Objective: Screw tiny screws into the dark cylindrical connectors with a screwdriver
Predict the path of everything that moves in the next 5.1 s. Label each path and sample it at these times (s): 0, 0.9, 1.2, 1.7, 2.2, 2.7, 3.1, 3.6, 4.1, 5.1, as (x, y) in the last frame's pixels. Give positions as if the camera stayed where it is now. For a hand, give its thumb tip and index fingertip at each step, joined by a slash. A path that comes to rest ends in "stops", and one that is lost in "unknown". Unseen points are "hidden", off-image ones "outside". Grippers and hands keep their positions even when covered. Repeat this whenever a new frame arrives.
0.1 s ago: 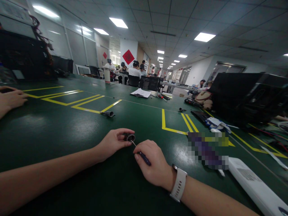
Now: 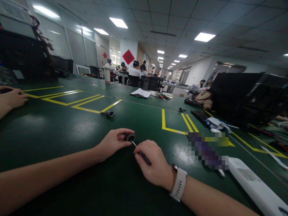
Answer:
dark cylindrical connector: (130, 137) (130, 137) (130, 138) (126, 139) (124, 142) (123, 144) stops
purple-handled screwdriver: (142, 155) (143, 154) (143, 154) (141, 158) (141, 160) (144, 150) (145, 154) (146, 150) (145, 146) (145, 152)
left hand: (133, 145)/(135, 133) (133, 144)/(134, 132) (131, 147)/(135, 134) (130, 144)/(130, 137) (132, 146)/(128, 144) (130, 144)/(126, 147) stops
right hand: (137, 157)/(134, 157) (138, 154)/(135, 155) (138, 156)/(135, 157) (136, 160)/(132, 160) (137, 163)/(132, 163) (139, 151)/(135, 155) (138, 154)/(134, 159) (143, 147)/(137, 154) (146, 142)/(140, 148) (140, 148)/(135, 156)

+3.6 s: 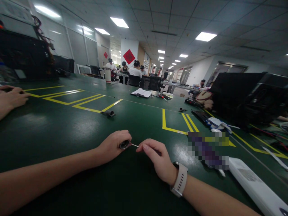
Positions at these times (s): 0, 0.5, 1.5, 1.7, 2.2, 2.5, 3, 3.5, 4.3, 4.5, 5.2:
right hand: (143, 146)/(137, 153) (146, 142)/(140, 147) (140, 148)/(135, 155) (143, 144)/(137, 152) (140, 147)/(135, 155) (144, 143)/(138, 151) (139, 150)/(134, 158) (145, 143)/(140, 148) stops

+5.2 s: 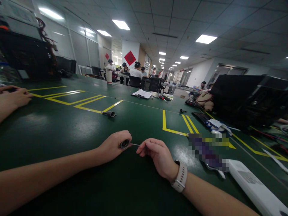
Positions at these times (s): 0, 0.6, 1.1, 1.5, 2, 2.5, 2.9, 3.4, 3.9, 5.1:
purple-handled screwdriver: (145, 147) (145, 153) (145, 146) (145, 146) (146, 151) (146, 150) (149, 147) (151, 146) (150, 145) (146, 149)
right hand: (146, 143)/(141, 149) (139, 150)/(134, 158) (145, 143)/(140, 147) (147, 142)/(141, 148) (144, 147)/(137, 155) (145, 146)/(139, 154) (148, 142)/(143, 151) (150, 142)/(146, 150) (150, 141)/(145, 149) (143, 146)/(138, 154)

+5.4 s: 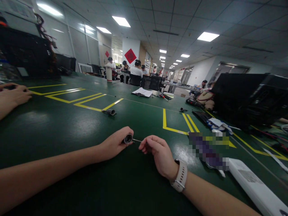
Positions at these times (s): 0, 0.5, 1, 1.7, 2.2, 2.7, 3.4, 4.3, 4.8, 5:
dark cylindrical connector: (128, 139) (128, 138) (134, 127) (134, 129) (133, 129) (134, 129) (133, 128) (135, 131) stops
purple-handled screwdriver: (147, 143) (146, 141) (151, 137) (151, 135) (150, 136) (150, 137) (150, 137) (151, 136) stops
left hand: (130, 141)/(131, 140) (130, 140)/(130, 140) (140, 129)/(138, 128) (141, 130)/(136, 131) (141, 129)/(136, 130) (140, 129)/(136, 131) (141, 129)/(136, 131) (143, 133)/(137, 133) stops
right hand: (147, 140)/(142, 146) (148, 138)/(143, 143) (146, 134)/(142, 139) (151, 133)/(146, 136) (150, 134)/(145, 137) (148, 135)/(143, 138) (147, 135)/(143, 138) (151, 133)/(147, 136) (152, 134)/(148, 137) (153, 134)/(150, 138)

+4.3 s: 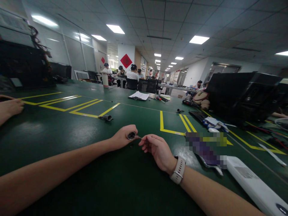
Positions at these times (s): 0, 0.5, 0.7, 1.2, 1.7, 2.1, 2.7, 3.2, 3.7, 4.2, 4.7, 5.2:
right hand: (147, 137)/(143, 140) (147, 137)/(144, 141) (149, 138)/(146, 142) (149, 137)/(146, 141) (142, 140)/(138, 143) (142, 141)/(138, 145) (143, 139)/(139, 142) (146, 137)/(143, 141) (147, 136)/(143, 140) (149, 136)/(146, 140) stops

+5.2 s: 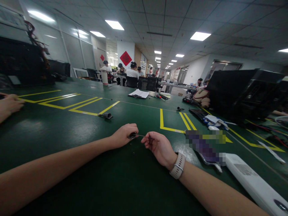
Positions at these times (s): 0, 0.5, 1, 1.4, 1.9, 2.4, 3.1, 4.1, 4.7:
dark cylindrical connector: (132, 135) (132, 134) (132, 133) (132, 133) (132, 135) (126, 122) (131, 126) (143, 153) (147, 164)
purple-handled screwdriver: (149, 138) (149, 139) (149, 141) (150, 139) (150, 141) (142, 141) (161, 190) (175, 178) (178, 207)
left hand: (137, 136)/(134, 138) (138, 135)/(134, 137) (138, 135)/(134, 135) (138, 135)/(135, 135) (138, 137)/(135, 137) (136, 124)/(129, 125) (147, 130)/(136, 132) (144, 155)/(148, 146) (152, 166)/(154, 157)
right hand: (149, 134)/(147, 137) (149, 135)/(147, 139) (150, 138)/(148, 144) (152, 137)/(150, 142) (150, 136)/(149, 142) (137, 144)/(135, 141) (164, 196)/(149, 198) (166, 178)/(166, 186) (169, 215)/(165, 206)

